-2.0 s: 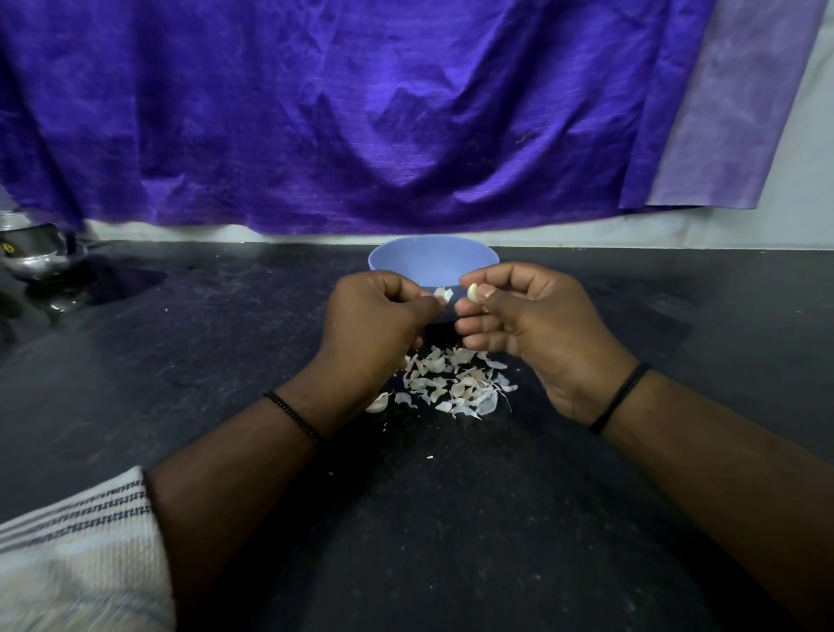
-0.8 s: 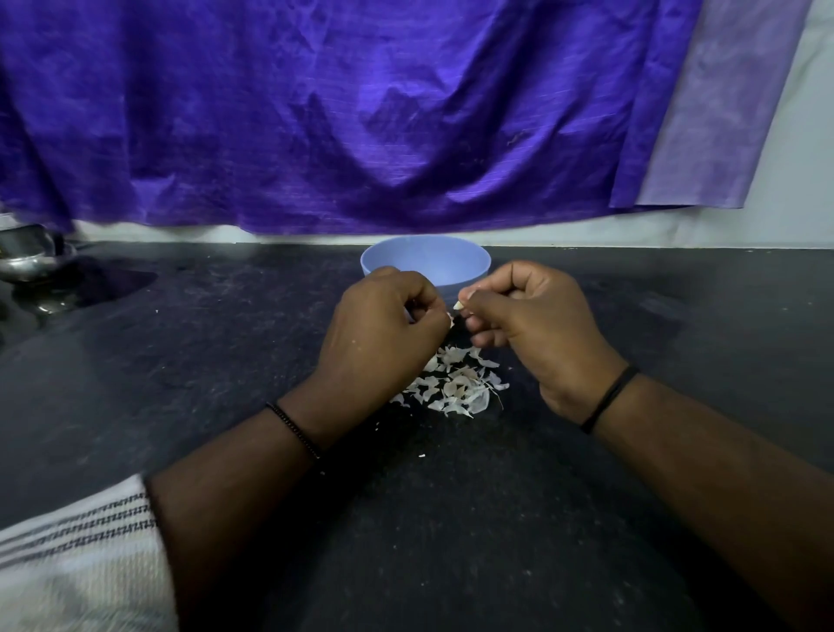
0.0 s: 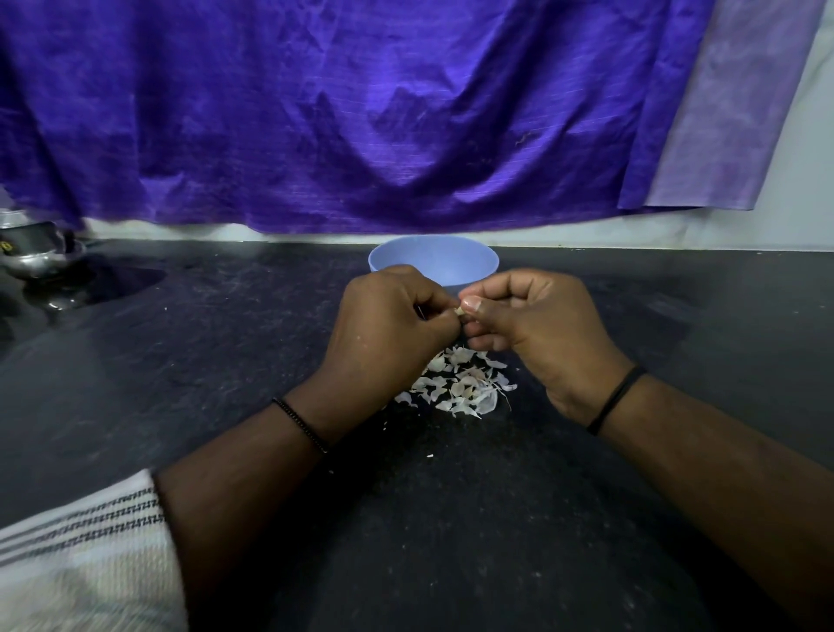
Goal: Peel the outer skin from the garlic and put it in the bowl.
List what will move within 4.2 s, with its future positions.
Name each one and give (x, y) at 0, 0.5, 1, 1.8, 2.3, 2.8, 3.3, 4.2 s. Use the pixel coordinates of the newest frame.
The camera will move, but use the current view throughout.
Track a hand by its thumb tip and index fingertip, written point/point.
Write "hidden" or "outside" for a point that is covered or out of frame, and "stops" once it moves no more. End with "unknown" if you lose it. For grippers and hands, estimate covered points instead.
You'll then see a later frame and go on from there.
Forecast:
garlic clove: (460, 310) (464, 303) (465, 301) (454, 298) (464, 302) (471, 297) (473, 295) hidden
left hand: (457, 310)/(462, 309) (455, 300)/(460, 303) (451, 298)/(460, 302) (449, 300)/(456, 308) (448, 300)/(454, 311) (446, 299)/(454, 311) (432, 322)/(438, 334) (441, 356)/(447, 355)
right hand: (465, 304)/(463, 300) (468, 297)/(466, 295) (469, 300)/(460, 294) (461, 302)/(454, 301) (471, 296)/(455, 305) (484, 287)/(461, 301) (480, 292)/(468, 295) (463, 256)/(452, 240)

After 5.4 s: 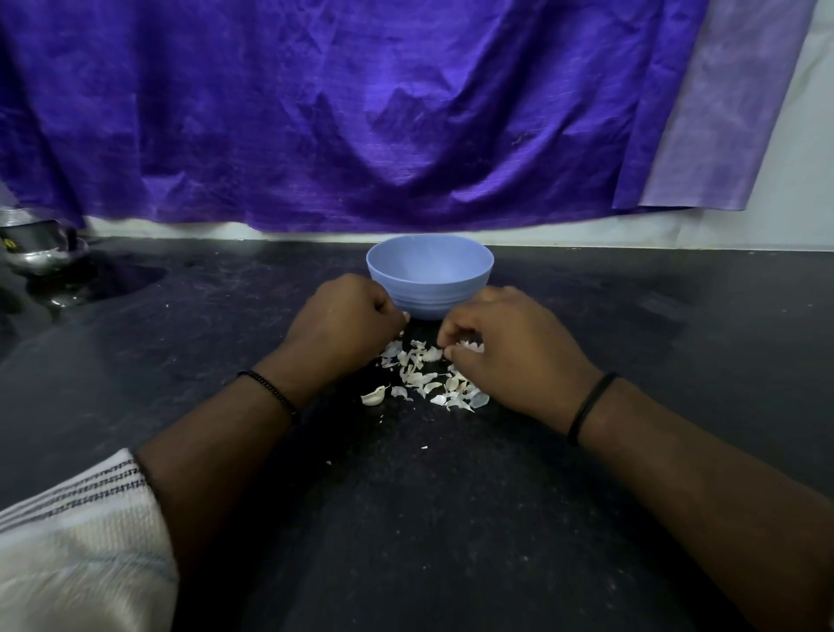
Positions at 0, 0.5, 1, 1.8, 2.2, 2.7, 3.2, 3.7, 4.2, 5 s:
garlic clove: hidden hidden hidden (467, 314) (467, 318) (457, 315) (451, 324) hidden hidden (453, 316)
left hand: (402, 313)/(390, 335) (416, 316)/(405, 335) (419, 317)/(415, 336) (455, 317)/(448, 328) (463, 322)/(456, 319) (450, 315)/(448, 319) (451, 324)/(443, 340) (442, 321)/(434, 343) (438, 317)/(443, 339) (443, 318)/(448, 337)
right hand: (449, 346)/(440, 345) (444, 354)/(438, 355) (450, 352)/(428, 347) (477, 299)/(469, 299) (476, 301)/(470, 302) (459, 315)/(457, 310) (455, 322)/(444, 324) (459, 320)/(439, 318) (460, 316)/(443, 310) (457, 309)/(444, 312)

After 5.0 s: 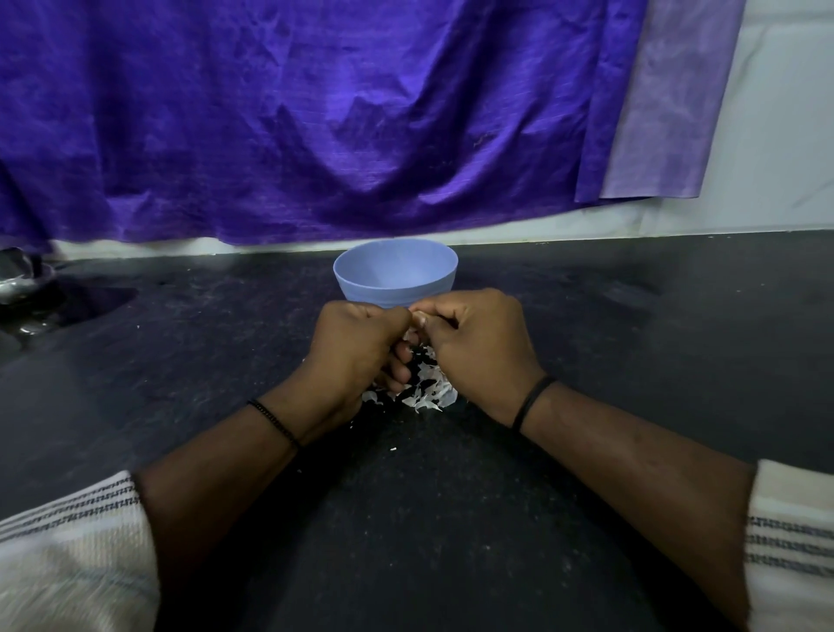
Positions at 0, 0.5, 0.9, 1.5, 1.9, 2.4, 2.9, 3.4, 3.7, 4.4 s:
garlic clove: (417, 319) (412, 306) (420, 307) (415, 306) (419, 301) (421, 297) (410, 293) (411, 293) (393, 281) (415, 285)
left hand: (408, 322)/(412, 340) (403, 305)/(409, 315) (410, 310)/(417, 313) (410, 310)/(416, 310) (417, 308)/(420, 310) (412, 301)/(425, 317) (406, 295)/(412, 313) (407, 297)/(419, 318) (394, 281)/(406, 301) (408, 291)/(428, 300)
right hand: (420, 312)/(408, 315) (423, 301)/(410, 291) (425, 307)/(419, 291) (420, 310)/(423, 298) (422, 305)/(428, 305) (429, 295)/(431, 296) (441, 284)/(425, 287) (436, 278)/(429, 288) (422, 282)/(428, 290) (425, 293)/(428, 294)

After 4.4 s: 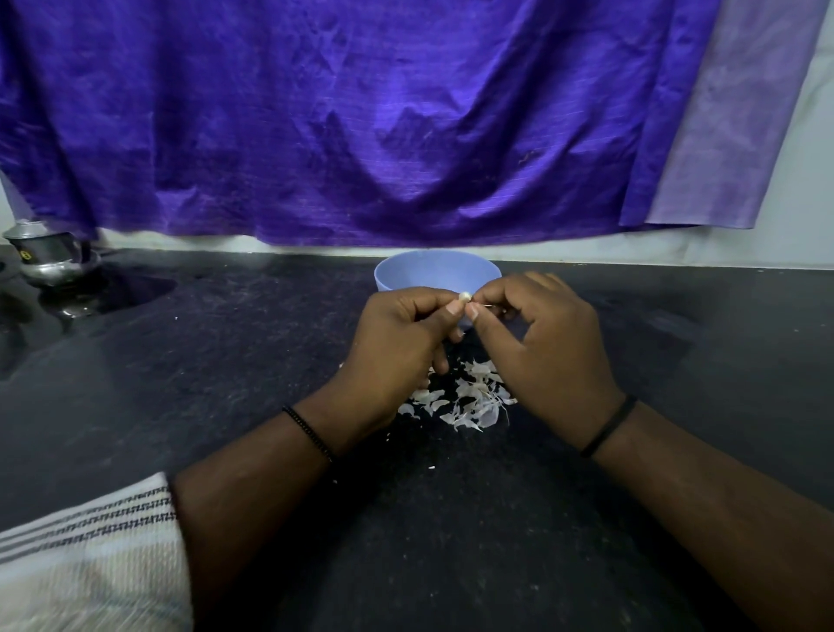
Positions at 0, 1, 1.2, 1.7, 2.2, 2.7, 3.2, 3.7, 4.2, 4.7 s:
left hand: (455, 304)/(476, 315) (430, 289)/(449, 301) (430, 289)/(447, 301) (445, 300)/(457, 318) (457, 305)/(465, 317) (456, 297)/(469, 313) (448, 299)/(468, 312) (453, 292)/(466, 315) (446, 292)/(446, 329) (450, 300)/(465, 318)
right hand: (474, 307)/(476, 308) (478, 313)/(476, 311) (474, 316)/(469, 313) (465, 322)/(459, 310) (470, 314)/(466, 303) (470, 308)/(474, 312) (474, 303)/(481, 321) (474, 301)/(479, 316) (471, 303)/(476, 327) (475, 309)/(474, 315)

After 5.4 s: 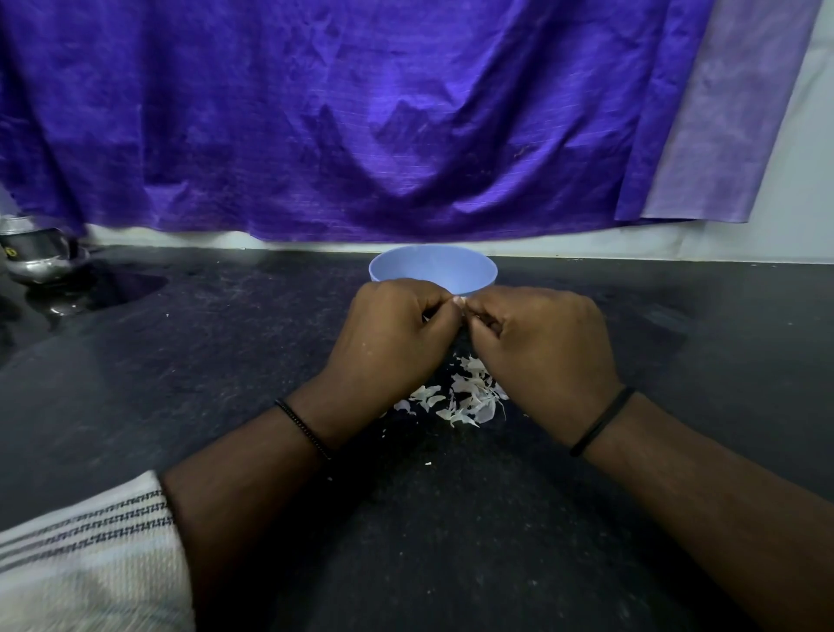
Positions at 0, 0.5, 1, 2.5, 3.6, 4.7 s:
garlic clove: (460, 301) (460, 300) (459, 298) (457, 312) (476, 285) (484, 277)
left hand: (454, 295)/(454, 331) (439, 307)/(444, 337) (446, 296)/(456, 322) (452, 312)/(449, 323) (446, 300)/(449, 314) (449, 298)/(457, 315)
right hand: (468, 301)/(471, 321) (462, 319)/(460, 336) (473, 302)/(458, 307) (469, 312)/(456, 299) (475, 288)/(472, 275) (488, 283)/(472, 264)

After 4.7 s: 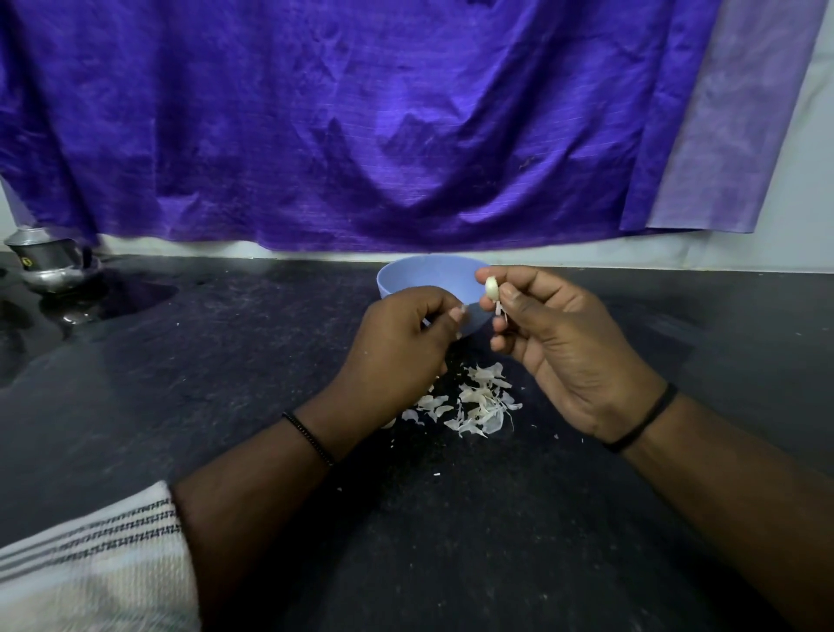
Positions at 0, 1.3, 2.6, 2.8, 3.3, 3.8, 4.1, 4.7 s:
garlic clove: (491, 288) (468, 312) (469, 310) (468, 313) (463, 308) (462, 311) (464, 315) (471, 321)
left hand: (457, 308)/(465, 325) (461, 311)/(468, 320) (458, 314)/(469, 319) (460, 320)/(469, 320) (461, 314)/(466, 317) (457, 320)/(462, 324) (460, 326)/(465, 328) (464, 328)/(472, 331)
right hand: (496, 294)/(480, 275) (485, 313)/(471, 307) (475, 318)/(477, 323) (475, 317)/(474, 323) (482, 312)/(479, 311) (476, 317)/(473, 320) (477, 319)/(481, 326) (476, 325)/(483, 332)

